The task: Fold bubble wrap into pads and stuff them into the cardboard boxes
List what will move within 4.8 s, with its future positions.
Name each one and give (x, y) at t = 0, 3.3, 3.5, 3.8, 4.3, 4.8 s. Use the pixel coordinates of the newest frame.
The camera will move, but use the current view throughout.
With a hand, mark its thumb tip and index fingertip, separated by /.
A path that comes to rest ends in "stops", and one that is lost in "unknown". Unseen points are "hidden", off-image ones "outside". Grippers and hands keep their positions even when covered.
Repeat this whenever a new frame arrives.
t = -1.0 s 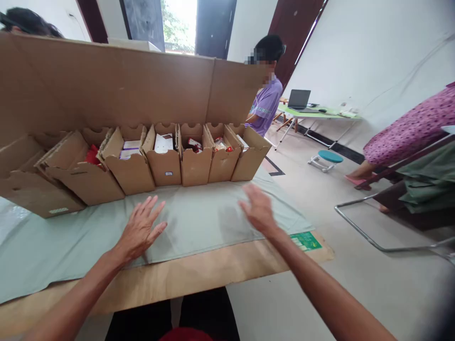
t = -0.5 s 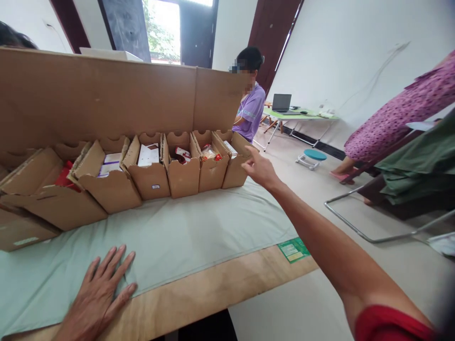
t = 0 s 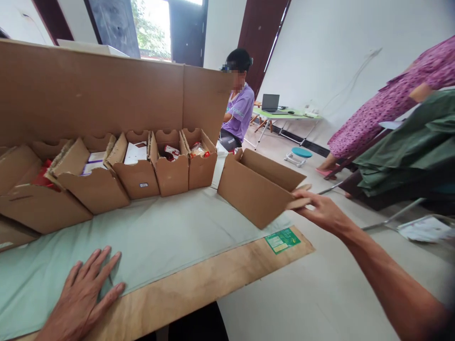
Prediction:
cardboard file box with white Super Meal carton: (257, 187) (236, 171) stops
long bubble wrap sheet: hidden hidden outside (106, 280) (148, 269) (144, 273)
right hand: (292, 204)/(287, 197) (37, 321)/outside (66, 303)/(67, 299) (151, 236)/(154, 239) (185, 261)/(185, 269) (165, 278)/(161, 262)

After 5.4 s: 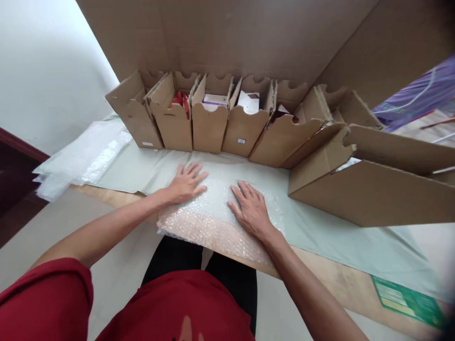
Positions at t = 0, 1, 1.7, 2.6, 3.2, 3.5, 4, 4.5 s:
long bubble wrap sheet: (217, 208) (219, 217) (222, 218) (219, 214) (224, 202) (223, 202) (221, 201) (225, 204)
left hand: (205, 188)/(207, 173) (190, 204)/(190, 187) (178, 242)/(188, 213) (171, 211)/(171, 212) (177, 191)/(173, 189) (180, 192)/(175, 181) (182, 188)/(177, 177) (206, 208)/(208, 187)
right hand: (232, 201)/(231, 187) (255, 220)/(263, 203) (264, 265)/(275, 233) (268, 269)/(266, 251) (284, 228)/(289, 233) (280, 225)/(287, 220) (280, 220)/(287, 217) (279, 219)/(290, 211)

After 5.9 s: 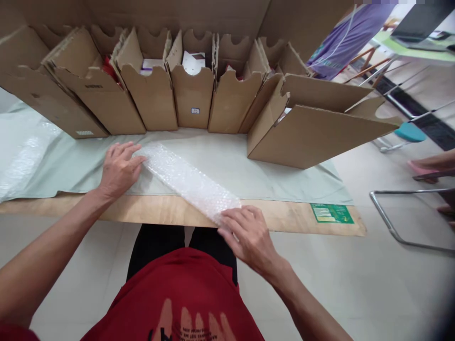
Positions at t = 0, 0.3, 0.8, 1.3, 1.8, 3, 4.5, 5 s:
long bubble wrap sheet: (189, 184) (186, 186) (199, 200) (194, 187) (193, 174) (195, 171) (194, 175) (203, 197)
left hand: (140, 162)/(145, 161) (150, 194)/(162, 179) (186, 219)/(194, 197) (176, 187)/(190, 175) (176, 196)/(177, 203) (179, 194)/(186, 191) (180, 180)/(176, 171) (200, 199)/(199, 186)
right hand: (226, 222)/(223, 219) (225, 237)/(221, 219) (222, 250)/(209, 250) (188, 240)/(178, 236) (193, 190)/(196, 169) (205, 191)/(200, 191) (203, 182)/(198, 174) (212, 211)/(213, 193)

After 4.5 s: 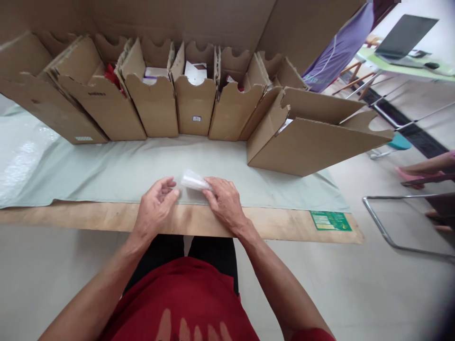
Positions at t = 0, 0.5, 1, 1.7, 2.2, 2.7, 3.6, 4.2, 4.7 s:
cardboard file box with white Super Meal carton: (310, 133) (310, 133) (310, 133) (325, 138) (324, 138) (326, 136) (331, 142) (252, 149) (219, 140)
long bubble wrap sheet: (196, 182) (206, 206) (282, 207) (401, 103) (347, 135) (341, 134) (370, 143) (289, 158) (254, 145)
left hand: (182, 188)/(177, 178) (202, 208)/(201, 194) (269, 176)/(281, 151) (291, 136)/(314, 132) (292, 133)/(311, 130) (293, 128)/(308, 128) (293, 166)/(284, 129) (203, 181)/(182, 148) (185, 170)/(169, 143)
right hand: (204, 190)/(199, 181) (215, 221)/(215, 202) (296, 199)/(293, 203) (421, 99)/(441, 106) (352, 136)/(355, 134) (349, 125)/(365, 131) (341, 166)/(348, 157) (261, 179)/(271, 164) (241, 168)/(251, 155)

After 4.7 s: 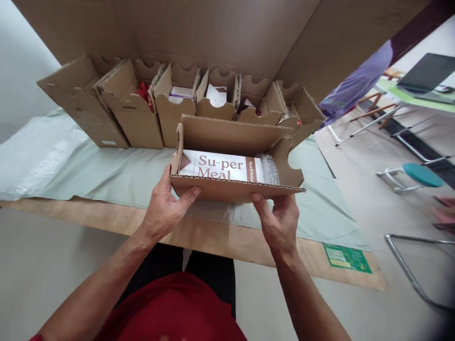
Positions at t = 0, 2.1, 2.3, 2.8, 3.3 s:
cardboard file box with white Super Meal carton: (235, 163) (342, 132) (344, 127) stops
cardboard file box with red and yellow snack packets: (299, 112) (299, 112) (299, 112) (293, 146) (379, 248)
left hand: (198, 186)/(186, 158) (219, 208)/(227, 202) (220, 208)/(228, 201) (219, 209)/(227, 202) (268, 232)/(270, 194)
right hand: (252, 191)/(263, 178) (311, 165)/(346, 159) (313, 160)/(332, 147) (317, 161)/(316, 162) (420, 322)/(439, 282)

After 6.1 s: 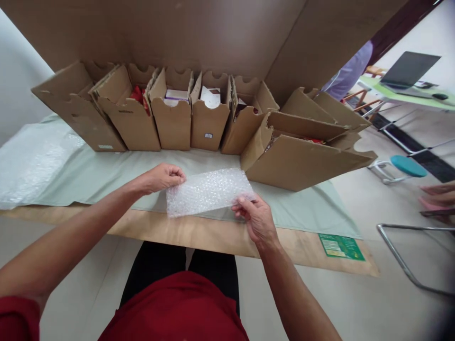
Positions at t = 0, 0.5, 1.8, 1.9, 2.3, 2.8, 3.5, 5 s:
short bubble wrap sheet: (209, 191) (214, 186) (206, 201) (204, 201) (209, 198) (211, 197) (210, 198) (209, 203)
left hand: (184, 183)/(183, 185) (187, 204)/(195, 207) (177, 225)/(184, 203) (183, 244)/(194, 217) (178, 211)/(181, 211) (179, 194)/(178, 190) (181, 171)/(180, 173) (198, 188)/(202, 175)
right hand: (237, 196)/(239, 198) (231, 204)/(232, 184) (240, 237)/(235, 222) (236, 235)/(228, 227) (247, 207)/(245, 209) (243, 201)/(245, 187) (229, 223)/(228, 201) (215, 204)/(208, 194)

